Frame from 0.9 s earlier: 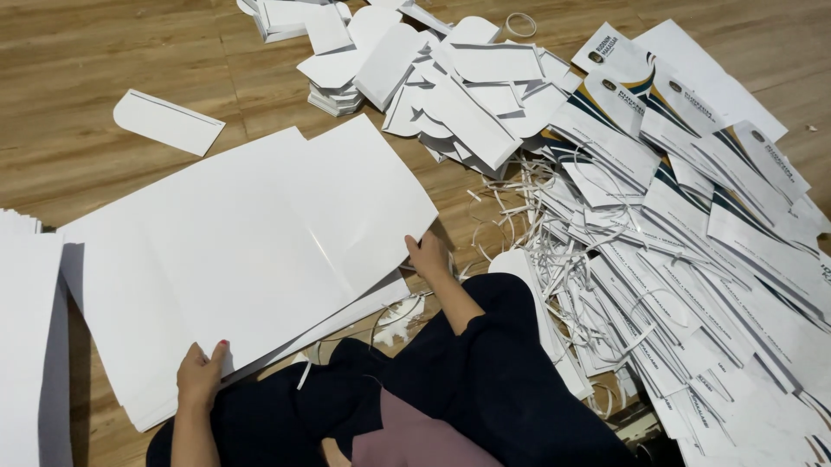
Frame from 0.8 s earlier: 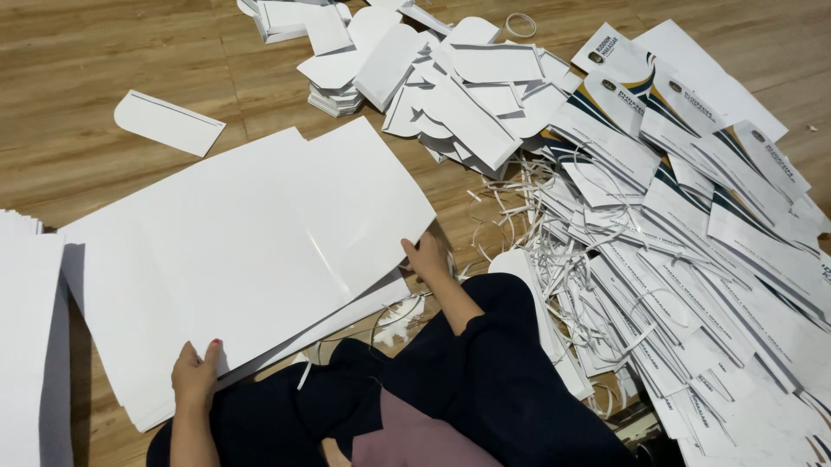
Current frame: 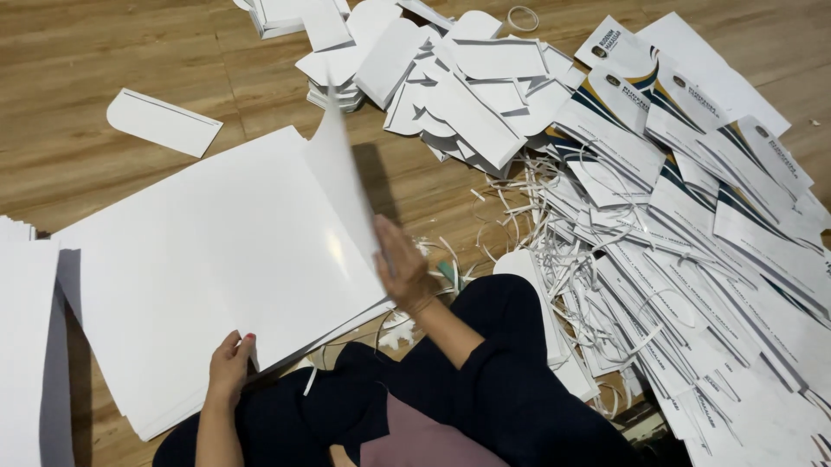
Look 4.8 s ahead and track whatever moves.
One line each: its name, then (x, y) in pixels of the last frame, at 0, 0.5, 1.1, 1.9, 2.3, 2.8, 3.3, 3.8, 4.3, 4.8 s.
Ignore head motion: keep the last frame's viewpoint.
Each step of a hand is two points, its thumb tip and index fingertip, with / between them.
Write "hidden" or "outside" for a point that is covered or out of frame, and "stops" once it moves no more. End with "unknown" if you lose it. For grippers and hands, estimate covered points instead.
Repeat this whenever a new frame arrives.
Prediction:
printed glossy paper folder: (273, 237) (283, 244) (280, 233) (273, 242) (270, 245) (268, 250) (267, 252) (285, 265) (277, 250) (292, 247)
left hand: (250, 336)/(247, 337) (258, 336)/(255, 335) (253, 338)/(247, 328) (244, 344)/(236, 334) (240, 345)/(233, 335) (310, 313)/(301, 269) (307, 318)/(301, 270) (302, 315)/(301, 267) (314, 316)/(301, 265) (311, 328)/(292, 310)
right hand: (383, 253)/(380, 226) (300, 338)/(265, 324) (303, 283)/(304, 243) (303, 283)/(301, 241) (303, 281)/(302, 244) (314, 283)/(315, 244) (330, 231)/(365, 189) (284, 159)/(316, 117) (365, 306)/(375, 250) (358, 283)/(371, 277)

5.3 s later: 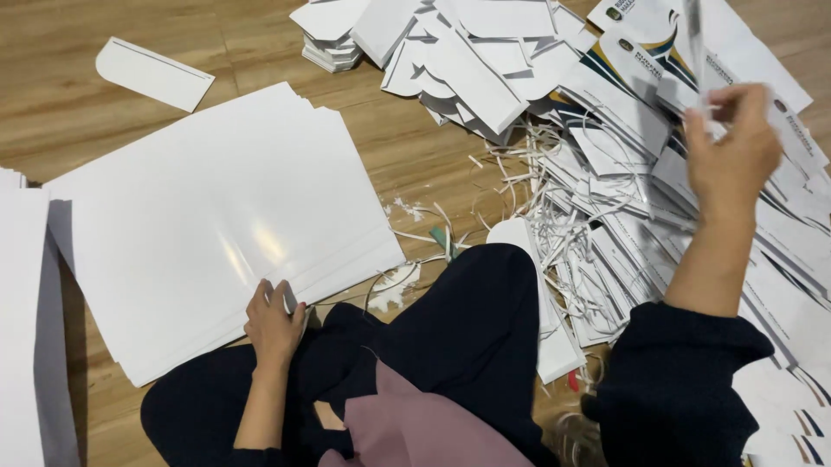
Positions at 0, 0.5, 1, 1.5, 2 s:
printed glossy paper folder: (697, 58) (660, 161) (660, 161) hidden hidden
white paper pocket flap: (475, 80) (476, 81) (311, 204) (271, 252) (275, 249)
left hand: (301, 304)/(282, 279) (299, 303)/(283, 282) (300, 283)/(315, 283) (305, 299)/(309, 304) (304, 300)/(308, 306)
right hand: (696, 112)/(714, 101) (517, 130)/(509, 120) (336, 249)/(332, 243) (308, 302)/(313, 300) (309, 302)/(312, 302)

